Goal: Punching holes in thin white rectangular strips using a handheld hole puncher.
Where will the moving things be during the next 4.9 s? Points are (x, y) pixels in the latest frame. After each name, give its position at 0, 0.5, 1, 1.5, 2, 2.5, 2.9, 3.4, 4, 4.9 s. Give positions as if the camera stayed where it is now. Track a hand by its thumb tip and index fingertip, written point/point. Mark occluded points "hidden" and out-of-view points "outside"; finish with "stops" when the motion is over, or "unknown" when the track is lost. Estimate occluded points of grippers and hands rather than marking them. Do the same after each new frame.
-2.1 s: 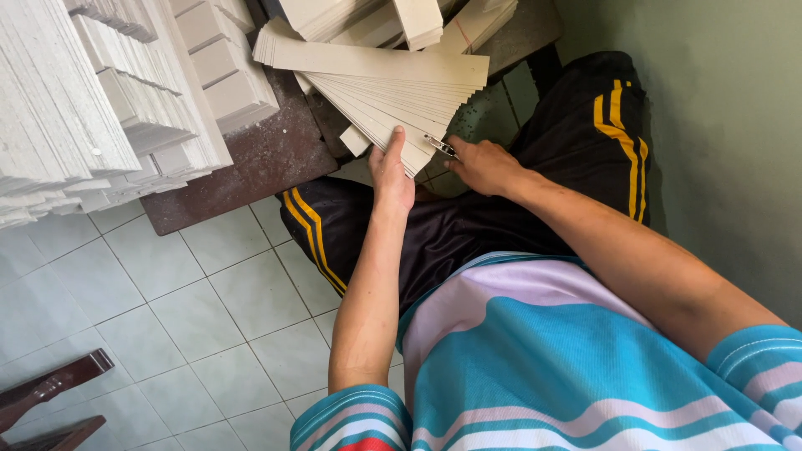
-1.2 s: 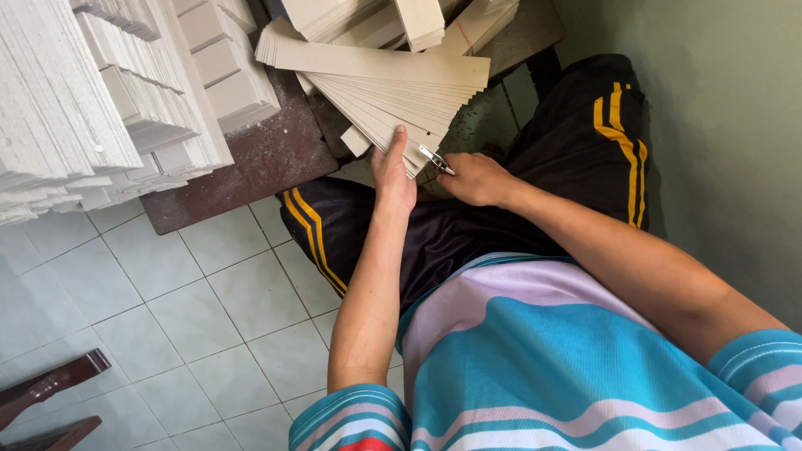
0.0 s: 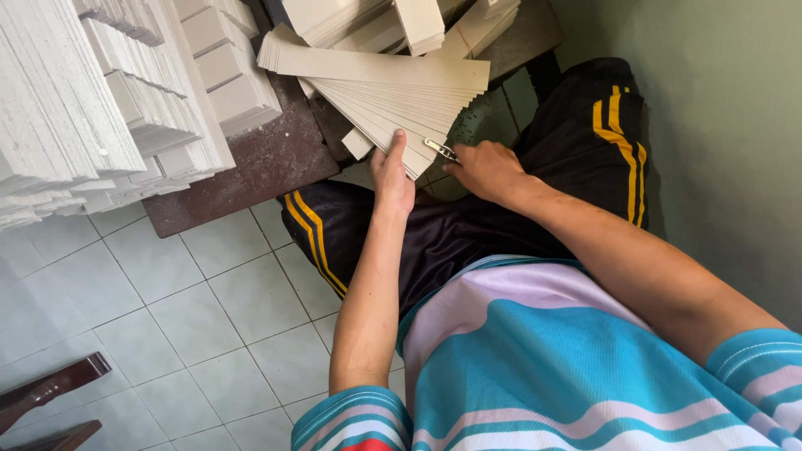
left hand: (400, 132)/(396, 129) (391, 131)/(394, 124) (392, 138)/(390, 133) (395, 132)/(394, 128) (397, 132)/(395, 125) (397, 136)/(394, 132) (386, 124)/(392, 122) (391, 137)/(390, 132) (394, 135)/(396, 131) (400, 128)/(395, 128)
right hand: (450, 167)/(466, 166) (452, 166)/(473, 173) (447, 174)/(463, 185) (438, 176)/(447, 181) (445, 177)/(443, 174) (449, 165)/(463, 169) (455, 165)/(474, 172) (450, 173)/(471, 185) (435, 180)/(442, 181) (451, 165)/(457, 166)

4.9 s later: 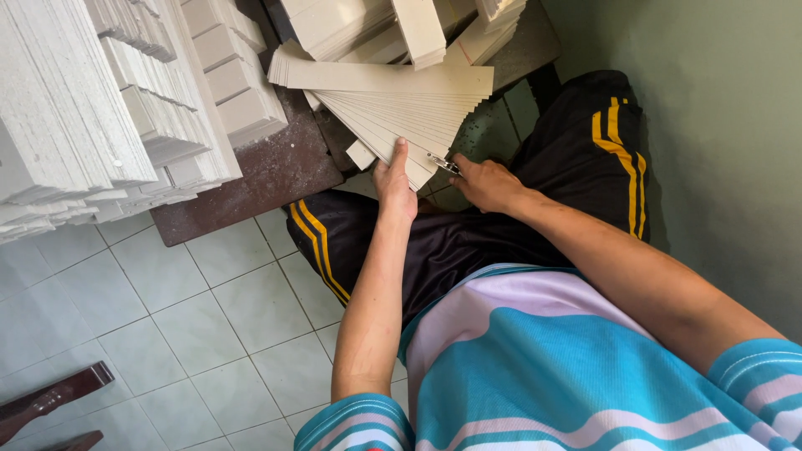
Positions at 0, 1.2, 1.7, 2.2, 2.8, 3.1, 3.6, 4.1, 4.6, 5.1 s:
metal handheld hole puncher: (446, 165) (440, 175) (442, 168) (450, 163) (449, 174) (438, 176) (441, 173) (441, 168) (444, 180) (434, 179)
right hand: (454, 176)/(459, 176) (440, 188)/(451, 191) (449, 185)/(455, 182) (454, 175)/(468, 180) (450, 185)/(468, 194) (438, 185)/(456, 194) (441, 190)/(444, 188) (448, 184)/(461, 185) (444, 194)/(460, 195) (435, 191)/(443, 198)

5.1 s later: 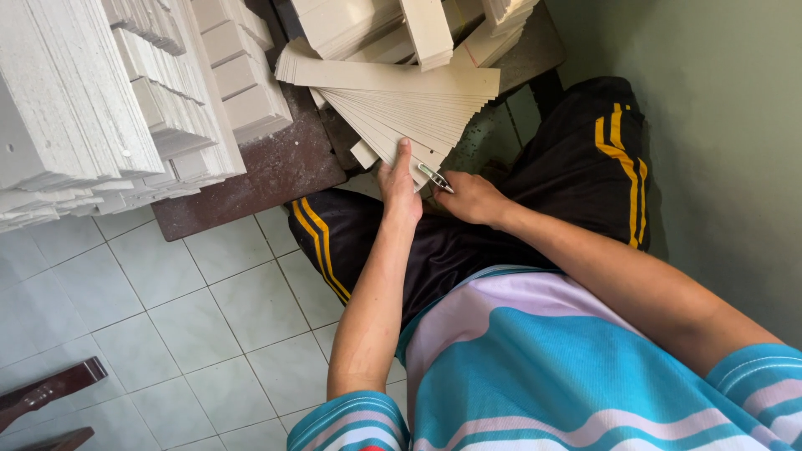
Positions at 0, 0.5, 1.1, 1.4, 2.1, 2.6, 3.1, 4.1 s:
right hand: (437, 191)/(446, 198) (445, 195)/(443, 193) (452, 181)/(466, 184) (446, 196)/(462, 199) (438, 201)/(435, 197) (446, 186)/(458, 185) (448, 188)/(470, 193) (439, 201)/(437, 199)

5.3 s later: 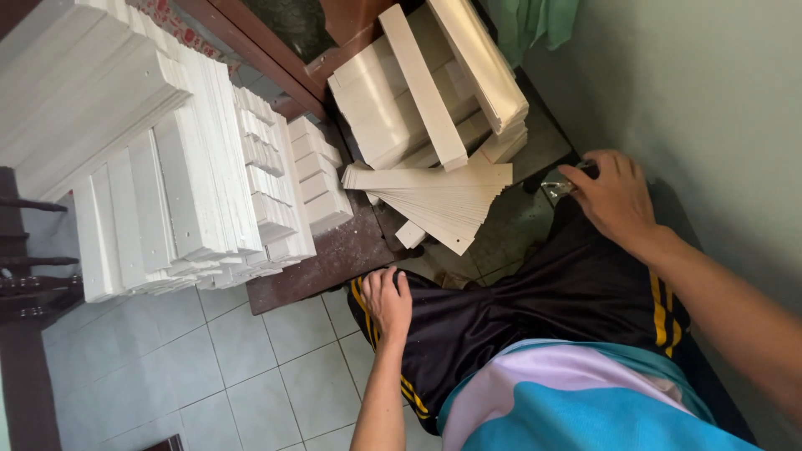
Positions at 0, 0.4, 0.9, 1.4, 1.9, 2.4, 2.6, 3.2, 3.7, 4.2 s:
metal handheld hole puncher: (561, 184) (556, 176) (554, 176) (527, 163) (498, 191) (484, 195) (472, 225) (547, 210) (558, 192) (556, 193)
bundle of thin white strips with a hole: (436, 200) (436, 200) (436, 200) (436, 200) (425, 195) (415, 199) (405, 204) (373, 191) (356, 92) (356, 86)
left hand: (401, 273)/(394, 269) (415, 272)/(409, 276) (419, 272)/(415, 278) (438, 258)/(436, 254) (453, 235)/(452, 233) (443, 225)/(443, 228) (432, 222)/(428, 231) (396, 236)/(380, 235) (372, 154)/(354, 148) (370, 133)/(347, 117)
right hand: (577, 184)/(563, 165) (569, 183)/(563, 166) (567, 185)/(563, 171) (519, 169)/(518, 167) (487, 203)/(492, 197) (478, 206)/(479, 208) (462, 236)/(464, 239) (555, 221)/(548, 201) (564, 200)/(561, 181) (562, 198)/(558, 182)

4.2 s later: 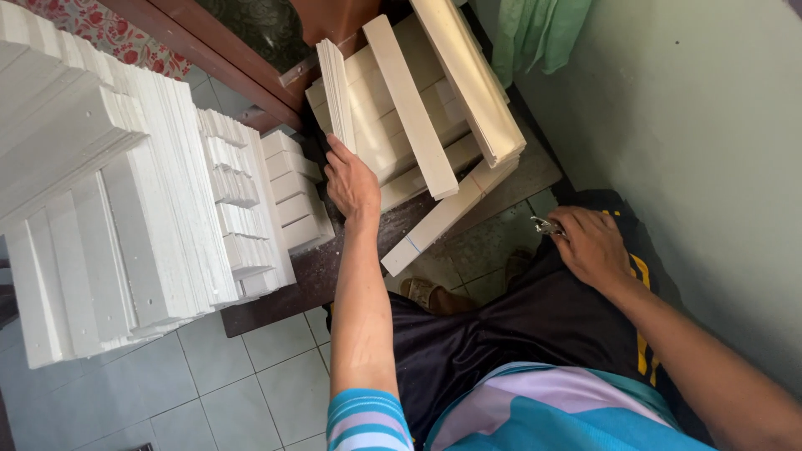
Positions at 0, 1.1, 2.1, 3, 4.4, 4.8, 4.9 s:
metal handheld hole puncher: (548, 227) (547, 230) (495, 187) (249, 162) hidden hidden hidden
bundle of thin white strips with a hole: (337, 100) (303, 70) (265, 175) (76, 188) (111, 145) hidden hidden
left hand: (354, 157)/(328, 139) (340, 118)/(322, 115) (320, 208)/(311, 195) outside outside unknown
right hand: (554, 233)/(550, 216) (553, 238)/(549, 219) (466, 209)/(463, 189) (228, 134)/(237, 130) unknown

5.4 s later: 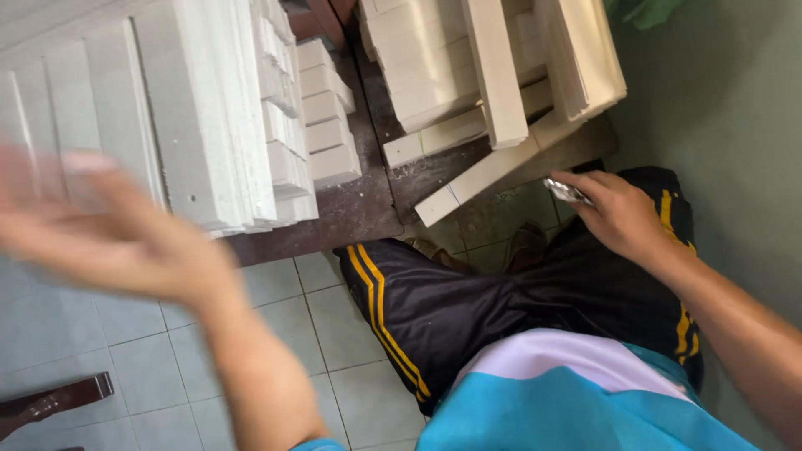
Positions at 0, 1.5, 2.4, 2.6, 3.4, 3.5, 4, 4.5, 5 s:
metal handheld hole puncher: (568, 192) (593, 212) (591, 210) (589, 208) stops
bundle of thin white strips: (493, 60) (493, 60) (494, 48) (491, 52) (486, 56) (484, 54) (483, 64) (461, 47) (421, 172)
left hand: (164, 151)/(67, 145) (724, 361)/(732, 368) (519, 84)/(469, 65) (509, 85)/(463, 65) (506, 80)/(459, 63) (503, 81)/(456, 64) (505, 82)/(457, 67) (487, 96)/(439, 79) (439, 207)/(411, 199)
right hand: (573, 201)/(558, 176) (600, 212)/(599, 202) (605, 214)/(593, 198) (603, 213)/(592, 198) (599, 214)/(592, 195) (600, 214)/(591, 196) (599, 213)/(590, 196) (600, 212)/(595, 198) (596, 216)/(588, 196)

